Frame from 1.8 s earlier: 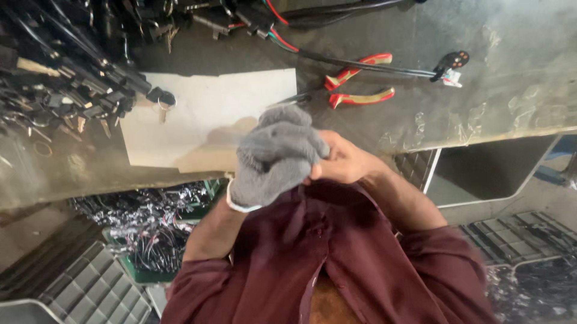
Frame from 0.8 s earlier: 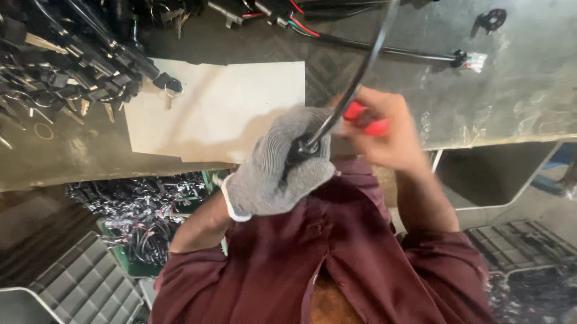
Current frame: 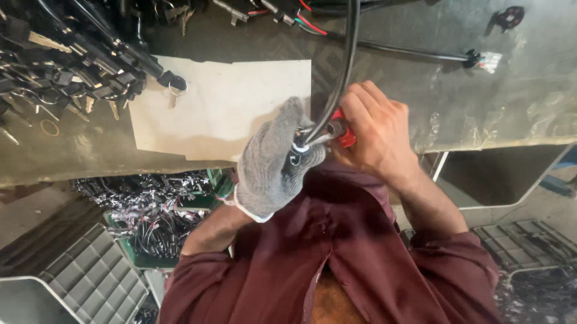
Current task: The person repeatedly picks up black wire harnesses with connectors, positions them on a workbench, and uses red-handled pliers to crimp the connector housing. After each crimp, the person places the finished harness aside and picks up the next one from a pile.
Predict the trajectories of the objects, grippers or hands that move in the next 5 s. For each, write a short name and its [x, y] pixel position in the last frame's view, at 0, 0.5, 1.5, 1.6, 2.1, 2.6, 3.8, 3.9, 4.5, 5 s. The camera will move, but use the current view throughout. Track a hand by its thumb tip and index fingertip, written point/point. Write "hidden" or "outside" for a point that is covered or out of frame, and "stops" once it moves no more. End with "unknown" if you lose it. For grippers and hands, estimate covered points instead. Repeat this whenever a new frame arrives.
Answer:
red-handled pliers: [341, 130] [345, 131] [336, 134] [340, 138] [338, 131] [316, 111] stops
black wire harness with key switch: [339, 94] [359, 89] [386, 131] [393, 135] [375, 80] hidden hidden hidden hidden hidden
black wire harness with key switch: [368, 45] [368, 45] [368, 45] [368, 45] [368, 45] [363, 37] [397, 40] [387, 36] [333, 29] [379, 56]
black wire harness with key switch: [242, 14] [242, 14] [242, 14] [242, 14] [242, 14] [242, 14] [234, 19] [227, 43] [234, 35] [260, 0]
left hand: [322, 152]/[295, 99] [294, 143]/[296, 112] [322, 192]/[327, 127] [321, 192]/[326, 128] [310, 180]/[303, 127] [80, 51]/outside outside [176, 1]/outside outside [328, 164]/[320, 138]
right hand: [328, 133]/[343, 113] [341, 130]/[349, 117] [312, 129]/[328, 111] [311, 132]/[331, 117] [326, 130]/[335, 109] [316, 42]/[328, 15] [294, 94]/[302, 78] [308, 75]/[309, 67] [339, 53]/[303, 43] [377, 88]/[334, 114]

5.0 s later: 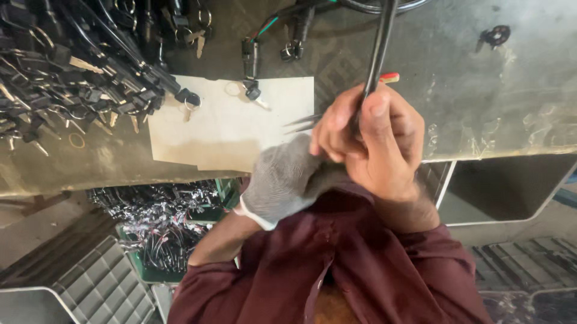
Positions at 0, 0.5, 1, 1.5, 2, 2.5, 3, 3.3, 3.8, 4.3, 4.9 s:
black wire harness with key switch: [374, 72] [283, 167] [398, 224] [306, 102] [223, 146] [233, 120] [253, 96] [274, 92] [320, 152] [347, 108] [403, 105]
left hand: [332, 173]/[324, 148] [197, 138]/[246, 142] [384, 245]/[396, 222] [299, 141]/[318, 139] [310, 145]/[304, 128] [322, 151]/[314, 123] [319, 152]/[320, 120] [334, 159]/[343, 117] [320, 169]/[323, 161] [322, 146]/[320, 94] [309, 124]/[308, 118]
right hand: [370, 99]/[333, 124] [294, 165]/[301, 155] [536, 228]/[478, 244] [367, 91]/[378, 52] [323, 142]/[321, 108] [326, 147]/[327, 118] [328, 141]/[322, 132] [328, 148]/[308, 140] [325, 174]/[300, 135] [344, 127]/[342, 103] [346, 130]/[334, 117]

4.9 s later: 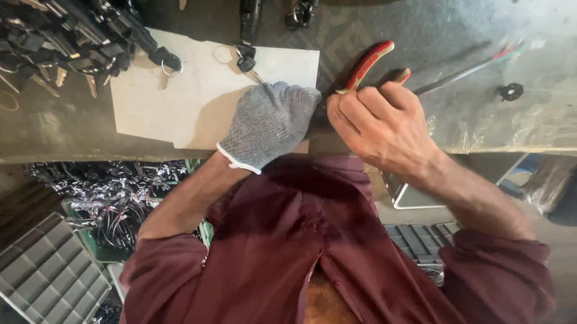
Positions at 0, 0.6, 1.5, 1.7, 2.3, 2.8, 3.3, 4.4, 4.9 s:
red-handled pliers: [362, 79] [362, 79] [349, 119] [347, 119] [346, 134] [356, 131] [355, 136] [380, 83] [380, 83]
black wire harness with key switch: [410, 94] [320, 58] [382, 85] [369, 84] [357, 78] [379, 90] [378, 79] hidden hidden
black wire harness with key switch: [250, 16] [250, 16] [250, 16] [250, 16] [250, 16] [250, 16] [250, 16] [250, 16] [293, 28]
left hand: [305, 104]/[305, 98] [286, 118]/[296, 88] [339, 161]/[322, 92] [326, 171]/[315, 97] [328, 150]/[309, 93] [331, 151]/[330, 109] [327, 139]/[321, 99] [205, 38]/outside [258, 104]/[281, 94]
right hand: [349, 115]/[339, 100] [329, 118]/[355, 55] [325, 102]/[355, 99] [321, 107]/[351, 100] [335, 124]/[348, 114] [328, 115]/[355, 113] [323, 127]/[349, 115] unknown

